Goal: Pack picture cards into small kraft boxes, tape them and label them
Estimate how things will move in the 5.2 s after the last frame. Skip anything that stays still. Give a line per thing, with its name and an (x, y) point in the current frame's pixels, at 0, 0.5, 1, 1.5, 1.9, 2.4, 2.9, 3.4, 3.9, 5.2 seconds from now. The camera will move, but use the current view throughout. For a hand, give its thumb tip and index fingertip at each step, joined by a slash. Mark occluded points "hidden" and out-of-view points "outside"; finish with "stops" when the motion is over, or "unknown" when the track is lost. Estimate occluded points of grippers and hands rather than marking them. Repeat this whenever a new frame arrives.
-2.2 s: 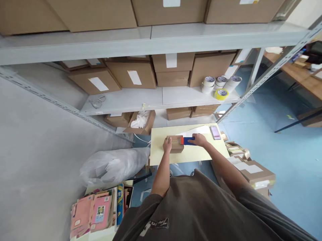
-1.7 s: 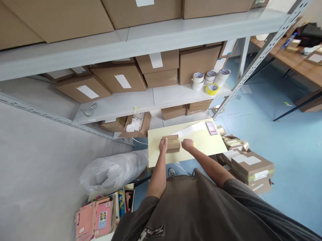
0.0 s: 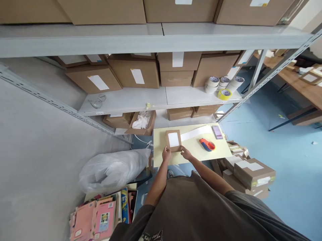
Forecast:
white adhesive label: hidden hidden hidden hidden (200, 126) (214, 126) (217, 127) (193, 132) (183, 133) (201, 132)
left hand: (170, 149)/(168, 146) (179, 136)/(176, 129) (186, 137)/(183, 132) (189, 135)/(187, 134) (197, 129)/(195, 127) (208, 128)/(204, 128) (213, 126)/(211, 124) (194, 135)/(189, 137) (186, 135)/(181, 133) (197, 133)/(196, 135)
right hand: (182, 154)/(180, 146) (192, 139)/(192, 132) (189, 136)/(188, 132) (191, 134)/(192, 134) (208, 123)/(210, 126) (224, 125)/(224, 129) (227, 125)/(227, 128) (199, 127)/(196, 126) (196, 137)/(194, 136) (206, 135)/(204, 136)

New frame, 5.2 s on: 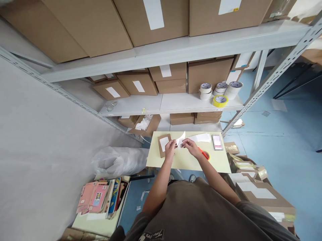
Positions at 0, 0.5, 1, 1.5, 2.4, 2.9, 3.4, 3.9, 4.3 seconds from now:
white adhesive label: (180, 139) (181, 139) (158, 138) (139, 137) (155, 133) (165, 143) (170, 148) stops
label backing paper: (182, 143) (182, 143) (180, 134) (148, 131) hidden hidden hidden hidden hidden
right hand: (182, 143)/(182, 144) (182, 142)/(183, 144) (183, 135)/(186, 137) (147, 129)/(151, 129) (151, 137)/(154, 140) (164, 145)/(167, 145) (172, 151)/(174, 147) (173, 157)/(173, 150) (173, 159)/(173, 152)

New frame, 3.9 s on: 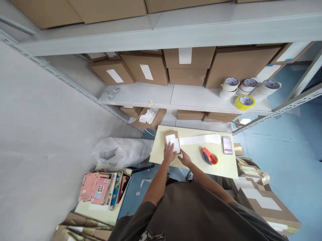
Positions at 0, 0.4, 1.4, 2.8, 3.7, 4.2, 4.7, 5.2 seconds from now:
small kraft box: (173, 143) (172, 142) (159, 140) outside outside hidden hidden hidden
white adhesive label: (175, 145) (174, 145) (161, 141) outside outside hidden hidden hidden
left hand: (175, 151)/(173, 144) (175, 152)/(172, 143) (156, 150)/(154, 142) outside outside (239, 206)/(237, 189) (192, 152)/(193, 144) (203, 153)/(203, 147)
right hand: (179, 157)/(179, 148) (178, 159)/(178, 151) (162, 152)/(164, 148) outside outside (265, 236)/(273, 226) (213, 167)/(219, 159) (215, 158)/(216, 153)

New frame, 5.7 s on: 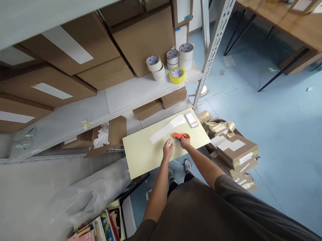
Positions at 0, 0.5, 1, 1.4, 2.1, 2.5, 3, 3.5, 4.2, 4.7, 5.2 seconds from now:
orange and blue tape dispenser: (182, 137) (175, 126) (160, 131) (157, 133) (141, 98) (138, 94) (143, 92) stops
pink picture card pack: hidden hidden hidden hidden hidden hidden outside outside outside (103, 240) outside
left hand: (173, 143)/(171, 138) (157, 128)/(157, 123) (138, 132)/(143, 131) (113, 137)/(125, 133) (111, 141)/(100, 132) (121, 144)/(112, 136) (116, 173)/(105, 168) outside outside outside outside
right hand: (182, 142)/(182, 138) (173, 133)/(177, 126) (158, 140)/(162, 132) (152, 142)/(156, 131) (139, 104)/(138, 98) (139, 97)/(137, 93) (115, 136)/(105, 129) (86, 211)/(73, 210) outside (108, 240)/outside outside

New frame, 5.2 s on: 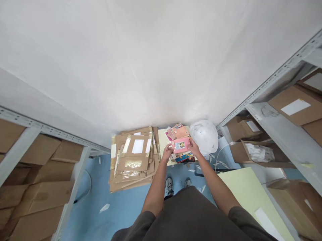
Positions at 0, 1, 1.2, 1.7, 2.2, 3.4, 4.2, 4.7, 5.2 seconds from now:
pink picture card pack: (181, 145) (287, 200) (316, 231) outside outside outside (256, 198) (244, 190) (241, 179)
left hand: (175, 147)/(173, 144) (292, 207)/(281, 195) outside/(314, 223) outside outside outside (256, 191)/(248, 182) unknown
right hand: (187, 144)/(187, 138) (301, 226)/(298, 218) outside outside outside outside (265, 213)/(262, 211) (247, 195)/(244, 194) unknown

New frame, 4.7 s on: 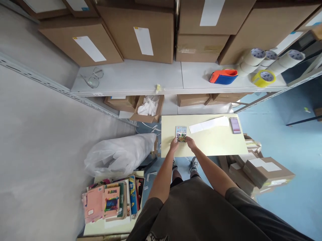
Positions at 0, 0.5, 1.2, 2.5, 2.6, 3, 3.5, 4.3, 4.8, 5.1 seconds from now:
orange and blue tape dispenser: (224, 77) (224, 77) (224, 77) (217, 92) (215, 100) (217, 125) (226, 139) stops
pink picture card pack: (181, 134) (175, 131) (168, 126) stops

